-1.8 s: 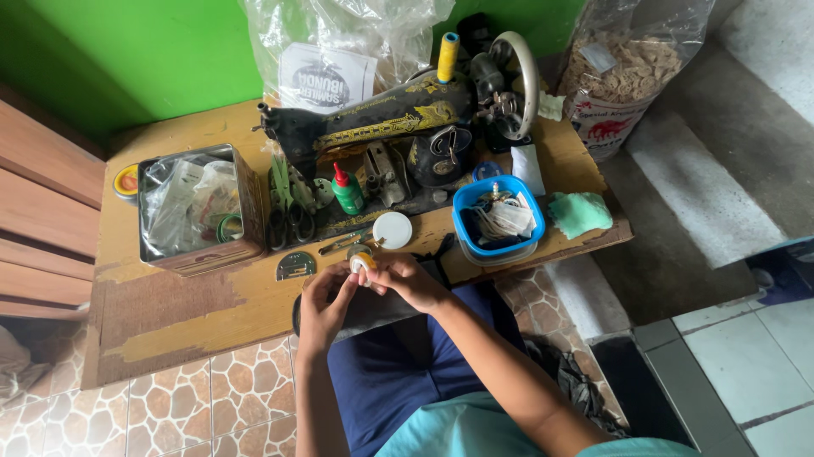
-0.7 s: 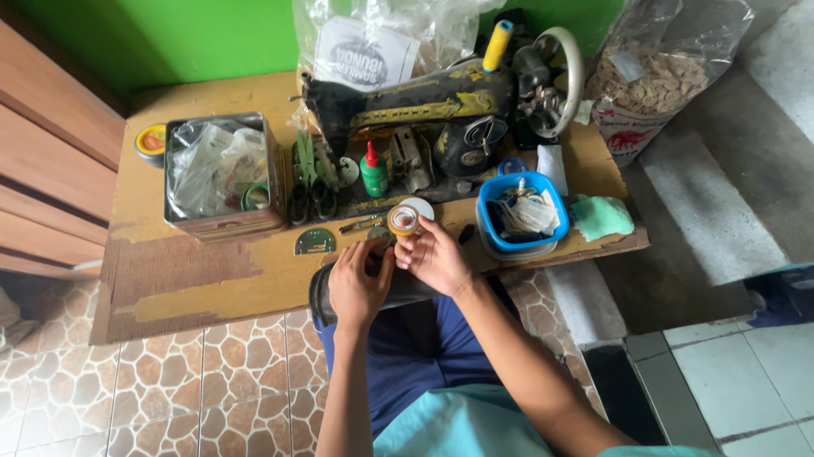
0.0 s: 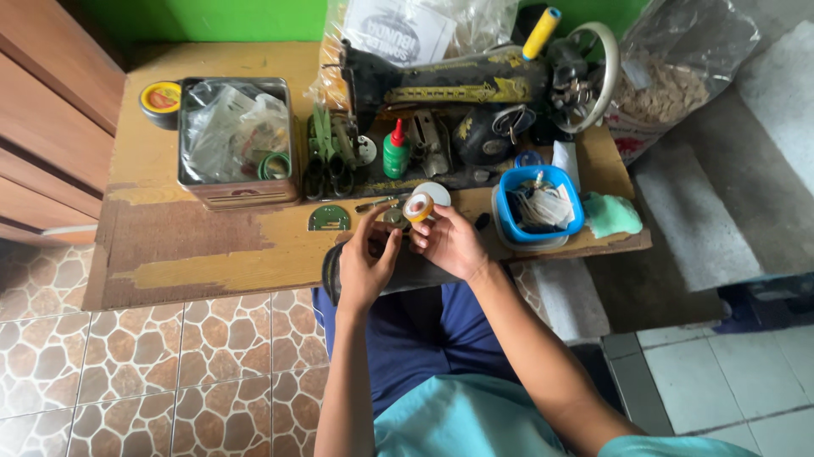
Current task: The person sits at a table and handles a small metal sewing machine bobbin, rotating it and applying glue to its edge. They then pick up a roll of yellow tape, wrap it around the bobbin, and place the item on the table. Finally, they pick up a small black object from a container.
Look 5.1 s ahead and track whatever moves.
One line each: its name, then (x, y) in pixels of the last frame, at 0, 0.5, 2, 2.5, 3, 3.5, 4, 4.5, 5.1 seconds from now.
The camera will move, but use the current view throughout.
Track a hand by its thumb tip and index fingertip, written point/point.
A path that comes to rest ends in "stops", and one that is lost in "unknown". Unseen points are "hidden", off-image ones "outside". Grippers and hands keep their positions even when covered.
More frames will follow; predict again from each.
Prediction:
small yellow tape roll: (418, 208) (417, 206) (415, 212) (408, 226) (406, 231) stops
left hand: (400, 232)/(388, 205) (391, 235)/(385, 214) (384, 223)/(379, 222) (396, 234)/(388, 214) (397, 230)/(394, 219) (396, 234)/(389, 223) stops
right hand: (438, 204)/(419, 212) (438, 201)/(420, 212) (432, 204)/(416, 214) (422, 221)/(408, 234) (422, 220)/(407, 234) (415, 230)/(398, 236) (418, 231)/(404, 238) (424, 232)/(408, 240) (434, 221)/(410, 234)

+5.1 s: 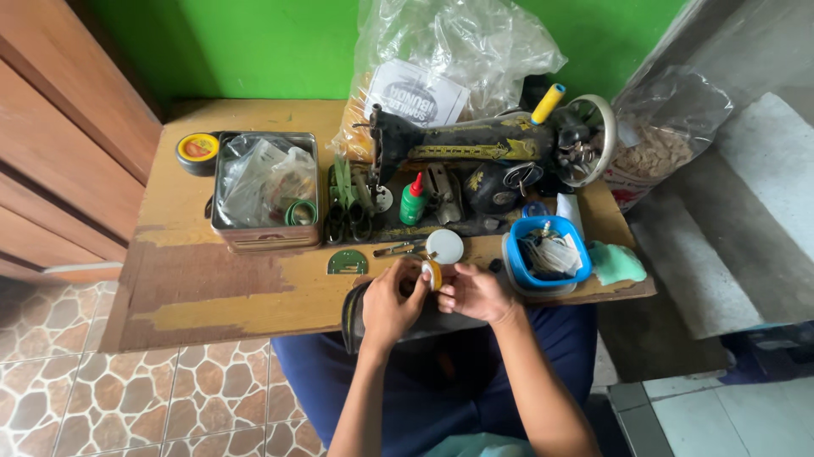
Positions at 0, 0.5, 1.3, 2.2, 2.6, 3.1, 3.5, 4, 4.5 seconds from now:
right hand: (459, 262)/(436, 275) (449, 377)/(431, 362) (434, 291)/(434, 272) (420, 304)/(424, 276) (426, 297)/(425, 277) (423, 299)/(420, 281) (430, 366)/(423, 349) (453, 274)/(451, 262) (453, 273)/(450, 262)

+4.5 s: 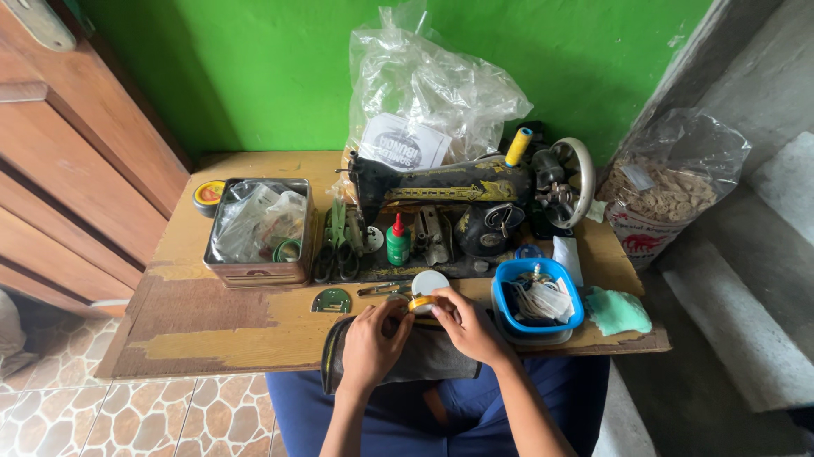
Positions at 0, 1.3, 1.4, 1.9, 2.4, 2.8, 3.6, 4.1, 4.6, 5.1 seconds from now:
left hand: (412, 316)/(404, 305) (416, 318)/(401, 312) (417, 319)/(402, 310) (410, 313)/(403, 297) (411, 319)/(403, 291) (411, 319)/(403, 291) (409, 320)/(401, 297) (411, 321)/(401, 295) stops

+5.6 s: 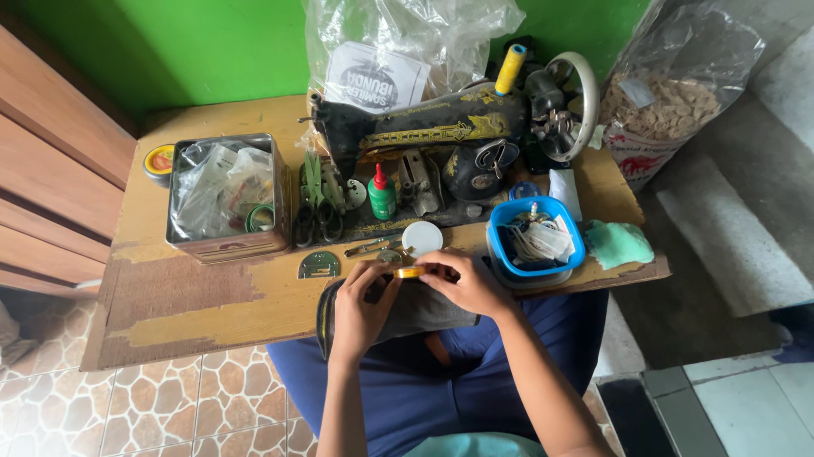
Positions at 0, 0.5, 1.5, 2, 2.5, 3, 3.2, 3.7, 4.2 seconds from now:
left hand: (398, 281)/(393, 264) (396, 283)/(389, 264) (401, 289)/(395, 276) (400, 290)/(393, 280) (398, 289)/(391, 281) (397, 289)/(391, 281) (395, 285)/(387, 277) (399, 284)/(390, 279) (391, 280)/(386, 269)
right hand: (423, 281)/(418, 264) (423, 280)/(418, 264) (419, 283)/(417, 270) (420, 283)/(416, 273) (423, 278)/(418, 273) (423, 271)/(414, 260) (422, 267)/(414, 242) (422, 268)/(417, 250) (419, 272)/(418, 258)

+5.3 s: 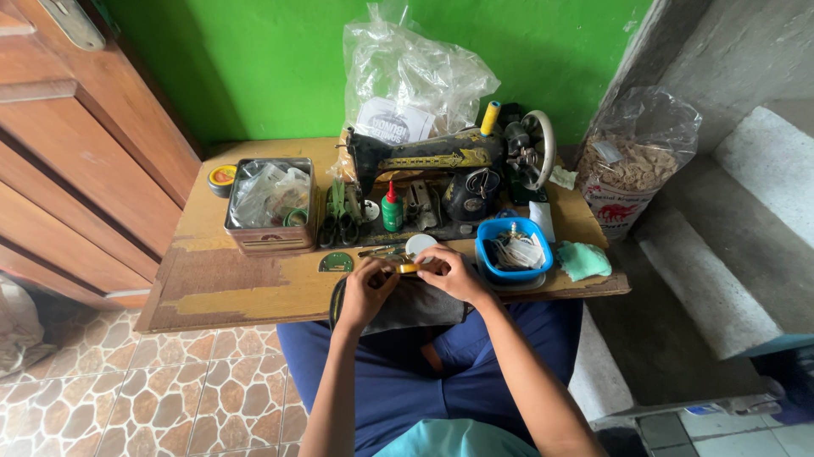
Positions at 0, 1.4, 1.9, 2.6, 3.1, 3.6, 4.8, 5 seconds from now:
small yellow tape roll: (408, 269) (366, 266) stops
left hand: (396, 276)/(393, 264) (387, 328)/(371, 288) (409, 328)/(396, 274) (409, 329)/(400, 277) (387, 375)/(379, 317) (407, 341)/(397, 288) (499, 263)/(496, 233) (496, 265)/(490, 228)
right hand: (420, 275)/(419, 264) (476, 312)/(481, 274) (603, 319)/(594, 267) (594, 331)/(569, 281) (640, 351)/(604, 291) (609, 332)/(585, 278) (498, 250)/(499, 235) (494, 253)/(498, 231)

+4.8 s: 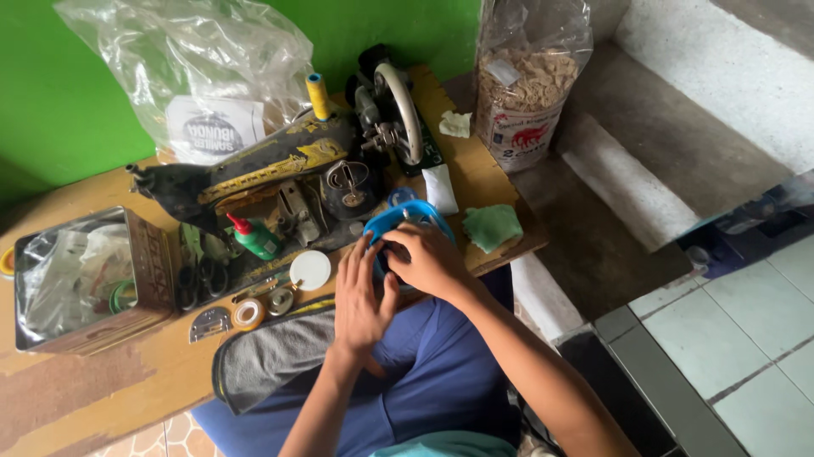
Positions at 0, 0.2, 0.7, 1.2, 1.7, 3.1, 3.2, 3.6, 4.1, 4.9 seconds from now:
black thread spool: hidden hidden (381, 245) (382, 243) (370, 244) (262, 345) (263, 348) (259, 347) (263, 344) (265, 343)
left hand: (391, 274)/(375, 240) (388, 278)/(365, 237) (385, 275)/(348, 234) (379, 276)/(345, 241) (358, 297)/(335, 265) (254, 366)/(245, 350) (253, 368)/(245, 353) (252, 368)/(242, 351) (256, 362)/(247, 344) (263, 357)/(252, 335)
right hand: (387, 254)/(384, 236) (384, 261)/(380, 232) (377, 264)/(365, 228) (384, 243)/(378, 223) (374, 244)/(376, 222) (290, 342)/(281, 323) (290, 343)/(281, 323) (287, 339)/(282, 323) stops

